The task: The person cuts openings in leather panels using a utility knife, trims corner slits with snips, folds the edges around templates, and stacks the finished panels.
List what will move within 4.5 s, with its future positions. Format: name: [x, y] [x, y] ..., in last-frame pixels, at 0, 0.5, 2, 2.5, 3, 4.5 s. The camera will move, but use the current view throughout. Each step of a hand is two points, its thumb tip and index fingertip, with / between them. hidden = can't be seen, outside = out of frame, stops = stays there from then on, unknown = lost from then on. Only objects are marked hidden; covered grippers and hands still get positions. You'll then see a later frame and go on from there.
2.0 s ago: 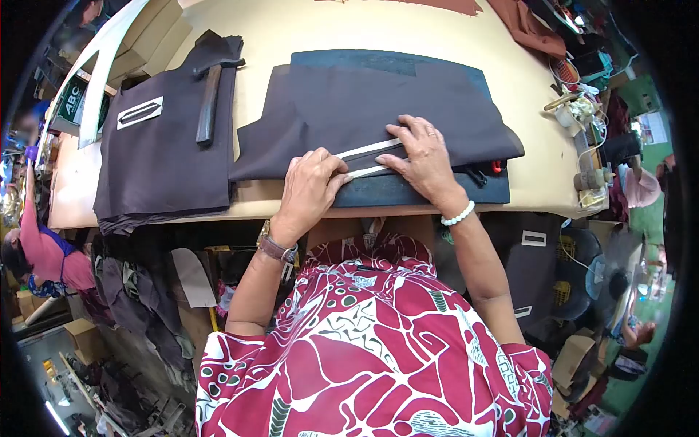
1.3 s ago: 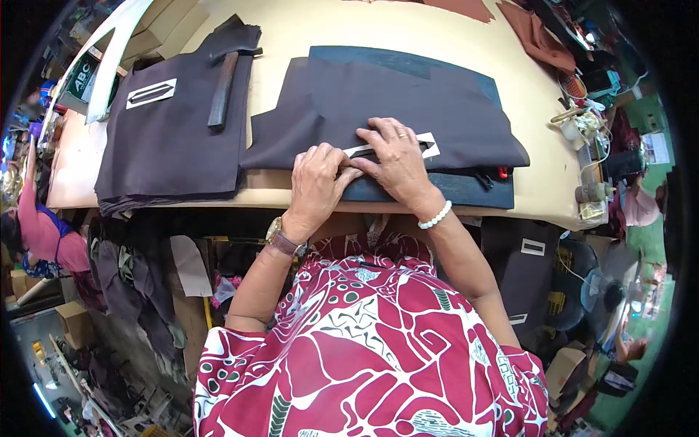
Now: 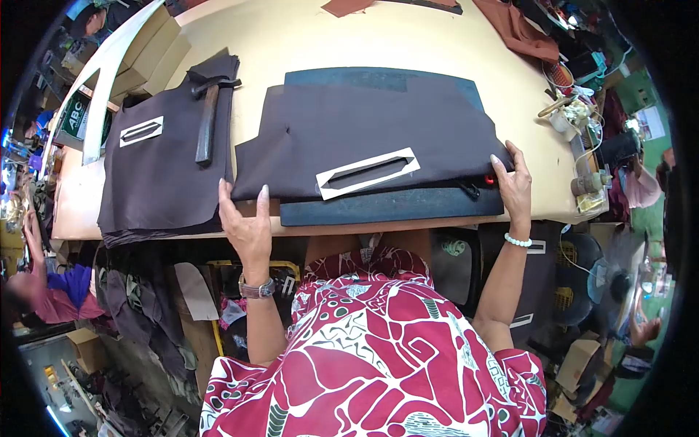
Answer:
dark brown leather panel with folded slot: [369, 137] [371, 141] [149, 150] [132, 141] [129, 162] [147, 165]
left hand: [264, 191]/[223, 181] [264, 191]/[241, 168] [110, 196]/[110, 182] [107, 160]/[105, 151] [105, 134]/[94, 127] [156, 108]/[136, 116]
right hand: [495, 157]/[507, 145] [505, 165]/[510, 146] [276, 107]/[257, 90] [253, 83]/[236, 62] [237, 131]/[225, 106] [196, 93]/[186, 72]

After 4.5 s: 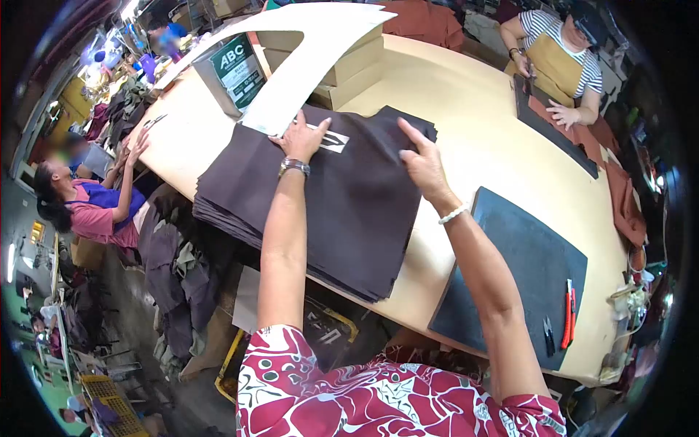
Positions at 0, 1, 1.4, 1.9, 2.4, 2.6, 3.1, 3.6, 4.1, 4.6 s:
dark brown leather panel with folded slot: [333, 197] [305, 188] [287, 164] stops
dark brown leather panel with rectangular template: [538, 428] [538, 428] [538, 428] [538, 428] [538, 428] [538, 428] [538, 428] [518, 421] [560, 404] [573, 392]
hammer: [424, 177] [424, 177] [457, 158] [383, 181] [408, 175] [410, 168] stops
left hand: [330, 122]/[299, 111] [353, 133]/[333, 118] [361, 139]/[337, 118] [358, 141]/[339, 120] [356, 137]/[341, 121] [356, 138]/[342, 125] [426, 198]/[410, 160] [494, 295]/[492, 263] [493, 293]/[491, 263] [537, 417]/[554, 389]
right hand: [403, 152]/[400, 122] [407, 189]/[421, 162] [446, 168]/[469, 155] [373, 212]/[374, 179] [376, 229]/[391, 211] [428, 302]/[436, 281] [523, 431]/[526, 430] [524, 436]/outside [545, 401]/[542, 405] [539, 401]/[541, 403]

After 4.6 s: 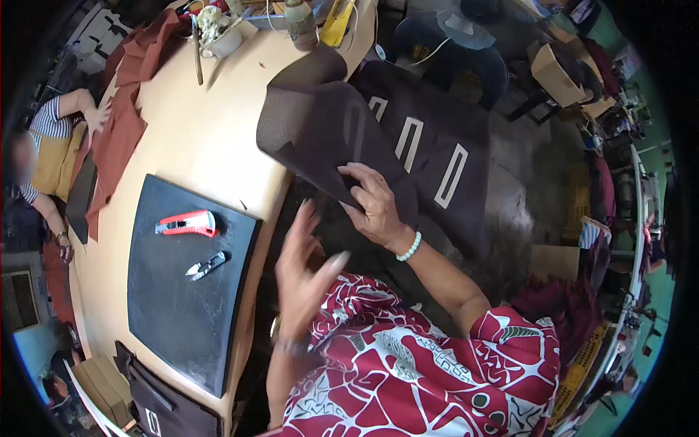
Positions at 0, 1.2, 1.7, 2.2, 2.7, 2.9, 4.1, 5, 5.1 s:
dark brown leather panel with rectangular template: [333, 131] [289, 156] [176, 272] [177, 303] [184, 303] [159, 326] [206, 295] [206, 288] [203, 290]
left hand: [344, 253]/[305, 205] [283, 173]/[285, 160] [103, 280]/[106, 274] [104, 337]/[111, 335] [125, 343]/[129, 340] [104, 360]/[109, 356] [136, 331]/[134, 331] stops
right hand: [345, 199]/[352, 190] [385, 151]/[387, 132] [216, 306]/[196, 297] [221, 283]/[204, 266] [189, 273]/[173, 263] [150, 269]/[134, 265] [206, 338]/[198, 343] stops

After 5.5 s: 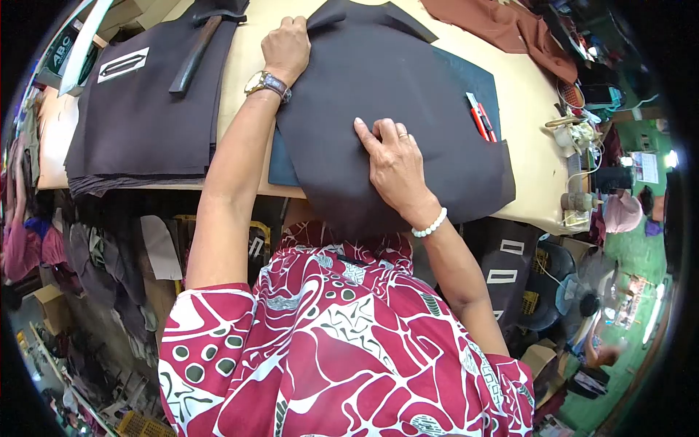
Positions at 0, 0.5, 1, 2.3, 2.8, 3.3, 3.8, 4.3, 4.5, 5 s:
dark brown leather panel with rectangular template: [384, 118] [377, 127] [377, 131] [396, 110] [466, 60] outside [342, 61] [351, 121] [348, 115] [352, 133]
black thread snips: hidden hidden hidden hidden hidden [505, 162] [505, 162] [492, 164] [488, 165] [485, 174]
left hand: [303, 30]/[299, 27] [304, 31]/[299, 27] [304, 30]/[300, 26] outside outside unknown
right hand: [377, 149]/[362, 129] [407, 61]/[410, 51] [428, 58]/[426, 62] [494, 257]/[517, 245] [512, 33]/outside unknown

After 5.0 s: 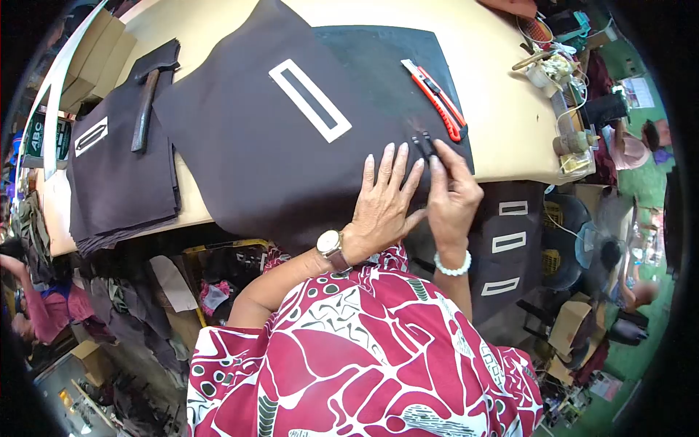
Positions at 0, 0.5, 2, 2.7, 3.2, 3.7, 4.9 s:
dark brown leather panel with rectangular template: [284, 142] [295, 148] [252, 123] [263, 132] [262, 132] hidden [285, 119]
red utility knife: [435, 99] [433, 93] [300, 84] [292, 73] [298, 88] [318, 108] [422, 85]
black thread snips: [424, 142] [416, 147] [416, 147] [416, 147] [416, 147] hidden [409, 129]
left hand: [426, 211]/[418, 162] [317, 112]/[276, 68] [323, 130]/[274, 76] stops
right hand: [437, 161]/[438, 145] [446, 102]/[459, 95] [316, 95]/[306, 75] [302, 65]/[304, 64] [314, 82]/[302, 79] [348, 123]/[324, 101] [426, 124]/[433, 114]

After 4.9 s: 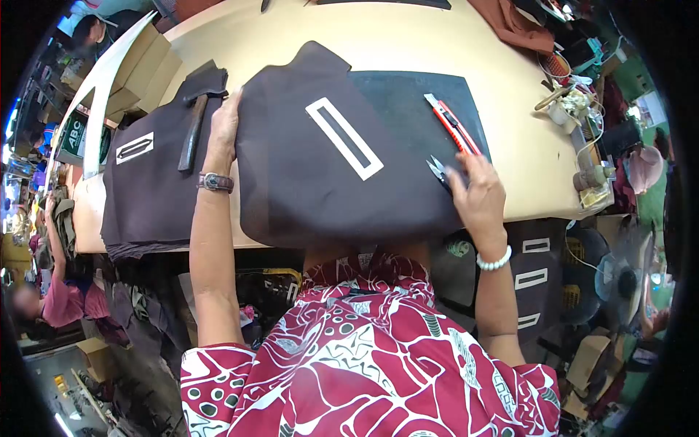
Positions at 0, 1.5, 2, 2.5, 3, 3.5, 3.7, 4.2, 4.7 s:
dark brown leather panel with rectangular template: [328, 158] [355, 176] [348, 176] [346, 175] [343, 175] [343, 174] [350, 174] [362, 179] [367, 176]
black thread snips: [441, 175] [406, 207] [396, 215] [386, 212] [381, 215] [383, 213] [384, 219] [396, 223] [401, 214]
left hand: [246, 93]/[253, 96] [338, 159]/[339, 155] [353, 175]/[354, 167] [362, 181]/[361, 172] [362, 185]/[364, 180] [358, 182]/[359, 179] [360, 180]/[363, 178] [372, 189]/[375, 191] [379, 188]/[379, 180]
right hand: [456, 171]/[463, 161] [416, 194]/[396, 205] [404, 200]/[387, 206] [396, 198]/[394, 205] [389, 201]/[393, 205] [393, 202]/[395, 209] [397, 209]/[391, 221] [407, 204]/[402, 213] [406, 203]/[408, 211]

